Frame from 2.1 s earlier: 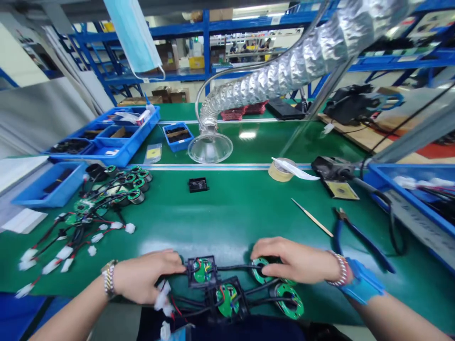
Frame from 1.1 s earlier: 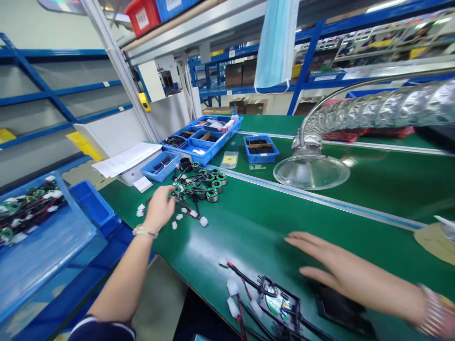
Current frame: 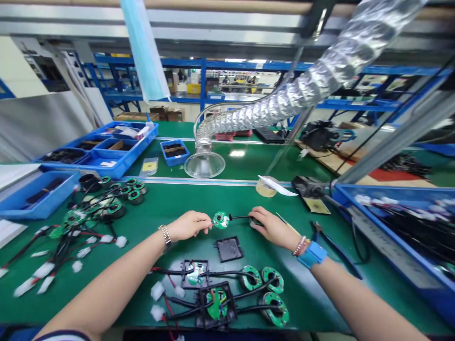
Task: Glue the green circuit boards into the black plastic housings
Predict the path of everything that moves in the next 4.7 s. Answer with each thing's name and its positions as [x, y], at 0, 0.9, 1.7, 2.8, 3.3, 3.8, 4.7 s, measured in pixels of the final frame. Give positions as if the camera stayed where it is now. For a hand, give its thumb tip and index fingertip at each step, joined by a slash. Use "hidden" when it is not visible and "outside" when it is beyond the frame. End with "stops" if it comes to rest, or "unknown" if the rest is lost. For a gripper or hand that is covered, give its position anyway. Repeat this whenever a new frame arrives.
green circuit board with cables: [222, 220] [225, 224] [226, 227] [227, 227] [227, 227] [227, 228] [230, 237]
white glue tube: [277, 187] [288, 203] [274, 231] [276, 243] [272, 243] [268, 245] [281, 186]
left hand: [213, 222]/[209, 232] [217, 229]/[211, 242] [218, 232]/[213, 244] [218, 232]/[214, 244] [218, 232]/[218, 242] [219, 233]/[219, 243] [218, 237]/[225, 235]
right hand: [253, 223]/[248, 216] [299, 192]/[281, 196] [271, 223]/[257, 217] [269, 233]/[254, 230] [264, 233]/[248, 228] [259, 237]/[244, 229] [267, 189]/[259, 190]

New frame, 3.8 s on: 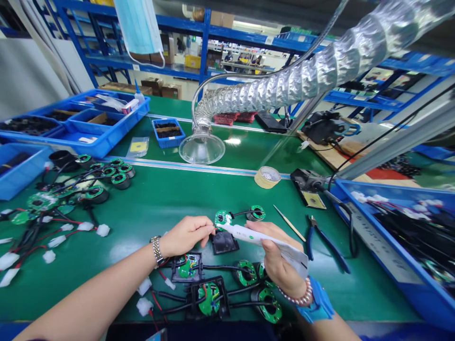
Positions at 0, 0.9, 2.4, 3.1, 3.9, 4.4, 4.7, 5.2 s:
black plastic housing: [225, 242] [225, 242] [225, 240] [225, 242] [221, 238] [214, 230] stops
green circuit board with cables: [223, 221] [225, 230] [226, 240] [226, 242] [221, 238] [213, 231] stops
white glue tube: [269, 243] [280, 177] stops
left hand: [214, 226]/[213, 237] [212, 230]/[219, 227] [218, 254]/[223, 240] [217, 254]/[222, 240] [206, 245]/[220, 229] [196, 219]/[195, 224] [198, 224]/[195, 233] [199, 228]/[197, 231]
right hand: [263, 237]/[245, 226] [269, 180]/[260, 180] [243, 240]/[244, 245] [240, 237]/[244, 244] [231, 246]/[226, 242] [224, 238]/[216, 236] [224, 238]/[217, 235] [224, 237]/[209, 228]

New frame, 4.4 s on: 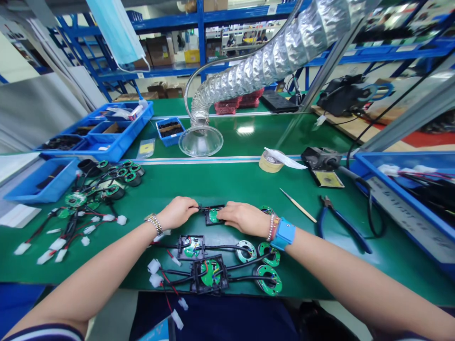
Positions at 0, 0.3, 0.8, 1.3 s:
left hand: [197, 207]/[198, 211] [200, 211]/[198, 219] [201, 214]/[201, 218] [201, 216]/[200, 221]
right hand: [224, 222]/[218, 221] [225, 222]/[219, 220] [225, 221]/[211, 213] [219, 221]/[210, 215]

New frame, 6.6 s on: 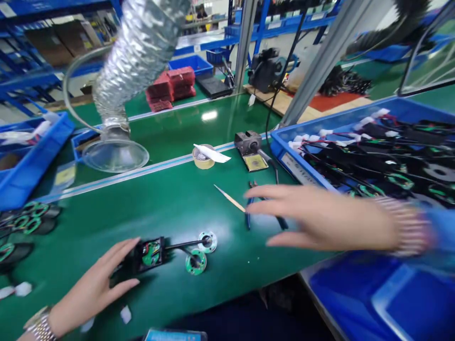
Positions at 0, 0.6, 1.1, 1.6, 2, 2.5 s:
black plastic housing: [151, 248] [151, 244] [151, 240] [365, 173] outside outside
green circuit board with cables: [151, 249] [151, 247] [151, 242] [362, 174] outside outside
black housing with wired green board: [150, 260] [150, 266] [163, 259] [373, 205] outside [443, 140]
left hand: [128, 275]/[132, 240] [99, 253]/[109, 249] unknown
right hand: [255, 257]/[233, 228] [198, 270]/[191, 254] [201, 267]/[192, 246] outside outside outside

